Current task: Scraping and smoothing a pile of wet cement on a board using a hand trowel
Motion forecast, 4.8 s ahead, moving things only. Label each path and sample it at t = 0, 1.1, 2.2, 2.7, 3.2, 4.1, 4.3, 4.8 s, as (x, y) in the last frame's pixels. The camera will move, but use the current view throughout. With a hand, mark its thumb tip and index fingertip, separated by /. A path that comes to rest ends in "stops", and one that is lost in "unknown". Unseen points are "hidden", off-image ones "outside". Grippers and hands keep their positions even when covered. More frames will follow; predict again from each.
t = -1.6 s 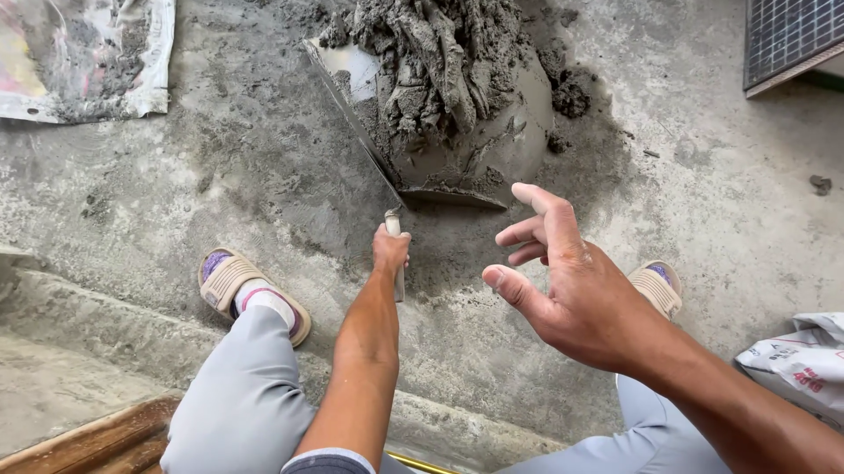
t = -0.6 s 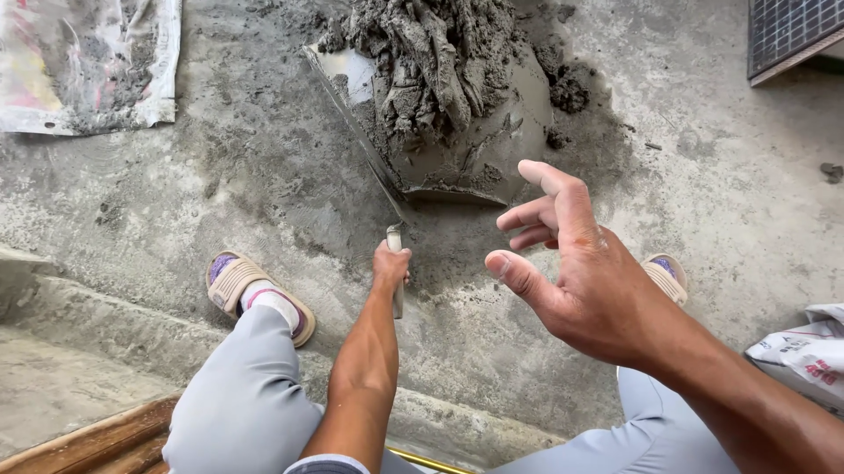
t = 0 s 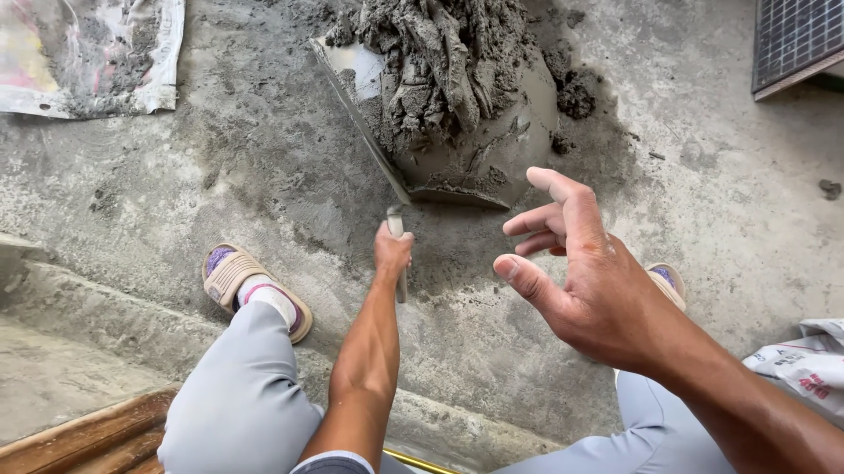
pointed hand trowel with pale handle: (396, 211) (382, 188) (395, 219) (397, 220) (386, 216) (391, 214) stops
left hand: (408, 237)/(402, 227) (390, 212)/(387, 211) (405, 242)/(401, 239) (409, 244)/(403, 237) (394, 242)/(392, 240) (401, 242)/(398, 235) stops
right hand: (502, 266)/(537, 175) (490, 274)/(524, 186) (488, 279)/(525, 182) (493, 280)/(530, 181) (496, 274)/(535, 179) (493, 274)/(529, 175) (490, 278)/(525, 176) (487, 278)/(525, 175)

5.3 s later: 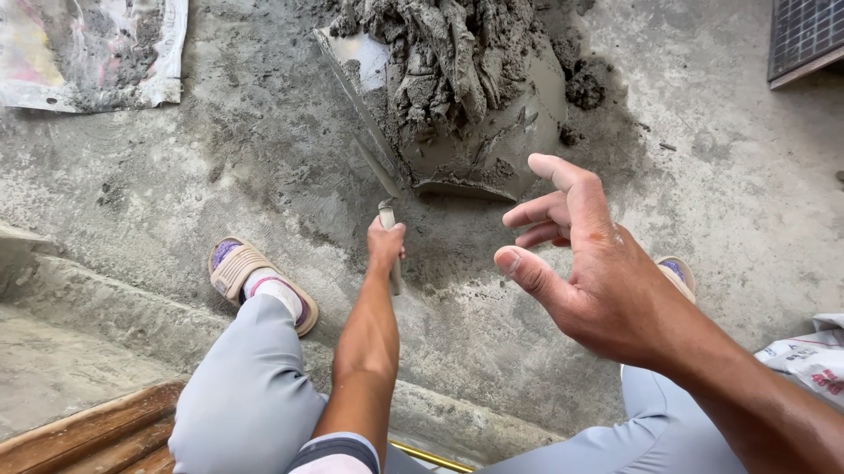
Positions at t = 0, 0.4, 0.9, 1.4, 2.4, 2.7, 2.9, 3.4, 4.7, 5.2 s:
pointed hand trowel with pale handle: (386, 203) (386, 193) (390, 199) (373, 189) (367, 174) (364, 179) (362, 177) (353, 178) (358, 180) (368, 171)
left hand: (399, 229)/(396, 223) (396, 221)/(396, 217) (400, 225)/(398, 219) (382, 216)/(381, 215) (387, 199)/(384, 195) (373, 203)/(372, 204) (373, 199)/(370, 200) (367, 205)/(358, 208) (366, 213)/(355, 212) (372, 206)/(363, 200)
right hand: (504, 258)/(542, 163) (508, 248)/(546, 157) (510, 249)/(549, 156) (517, 246)/(559, 151) (521, 238)/(563, 144) (516, 234)/(559, 140) (512, 237)/(557, 143) (495, 244)/(542, 147) (498, 244)/(548, 147) (489, 250)/(538, 150)

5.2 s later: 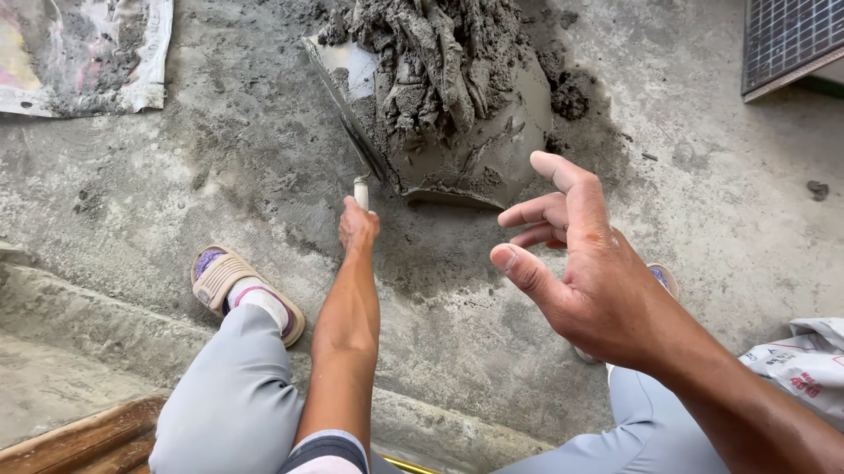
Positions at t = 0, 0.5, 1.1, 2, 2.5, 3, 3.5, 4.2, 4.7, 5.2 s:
pointed hand trowel with pale handle: (363, 179) (366, 186) (355, 194) (361, 178) (365, 198) (372, 195) (382, 203) (385, 220) (389, 222) (376, 219)
left hand: (367, 214)/(358, 208) (370, 221)/(360, 217) (362, 227)/(352, 225) (365, 215)/(355, 209) (369, 232)/(360, 230) (377, 231)/(368, 227) (384, 234)/(371, 225) (390, 258)/(380, 255) (394, 262)/(384, 258) (383, 255)/(374, 254)

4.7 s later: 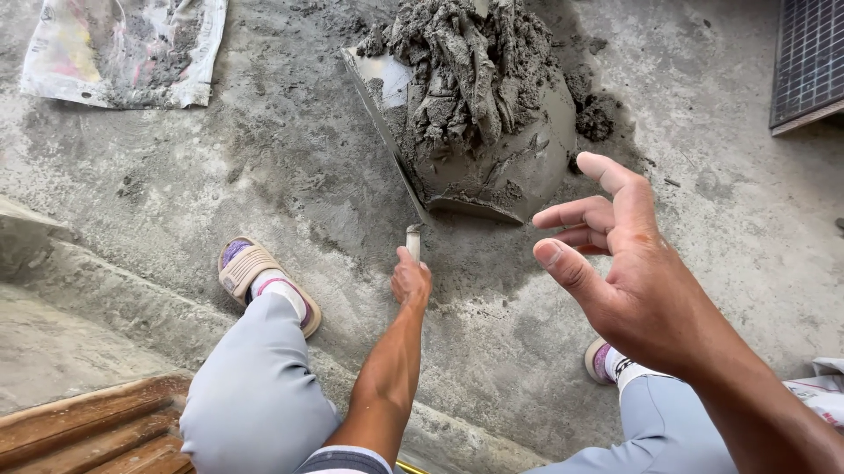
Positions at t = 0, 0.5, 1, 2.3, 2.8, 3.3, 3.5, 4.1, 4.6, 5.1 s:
pointed hand trowel with pale handle: (415, 225) (404, 221) (405, 207) (407, 211) (389, 197) (399, 185) (397, 186) (387, 203) (399, 194) (402, 203)
left hand: (417, 264)/(408, 259) (407, 257)/(399, 254) (405, 243)/(396, 238) (409, 249)/(400, 245) (397, 233)/(386, 230) (399, 220)/(392, 216) (398, 223)/(390, 217) (392, 239)/(381, 236) (400, 231)/(392, 227) (402, 239)/(393, 234)

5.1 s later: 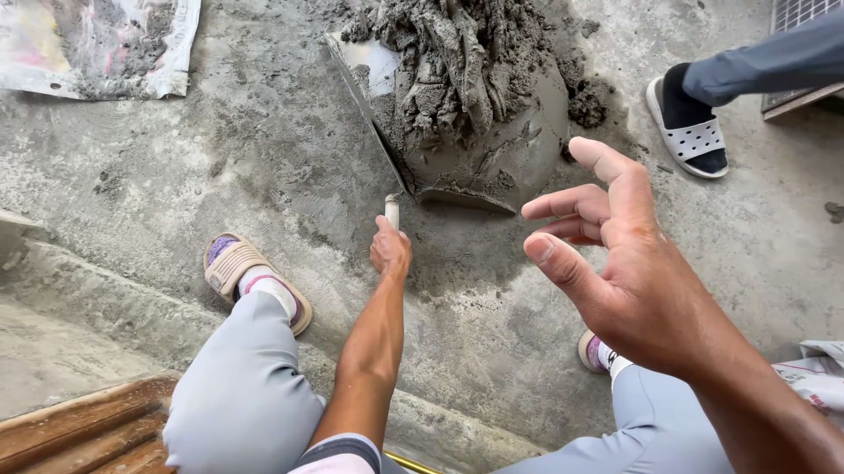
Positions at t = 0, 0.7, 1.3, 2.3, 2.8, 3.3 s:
pointed hand trowel with pale handle: (394, 196) (366, 157) (378, 154) (380, 155) (355, 156) (340, 161)
left hand: (396, 232)/(386, 228) (367, 193)/(361, 186) (380, 190)/(372, 177) (384, 197)/(372, 177) (365, 192)/(355, 180) (369, 198)/(369, 202)
right hand: (537, 244)/(582, 151) (552, 232)/(600, 140) (548, 221)/(595, 134) (538, 225)/(589, 131) (549, 219)/(599, 128) (568, 226)/(620, 132)

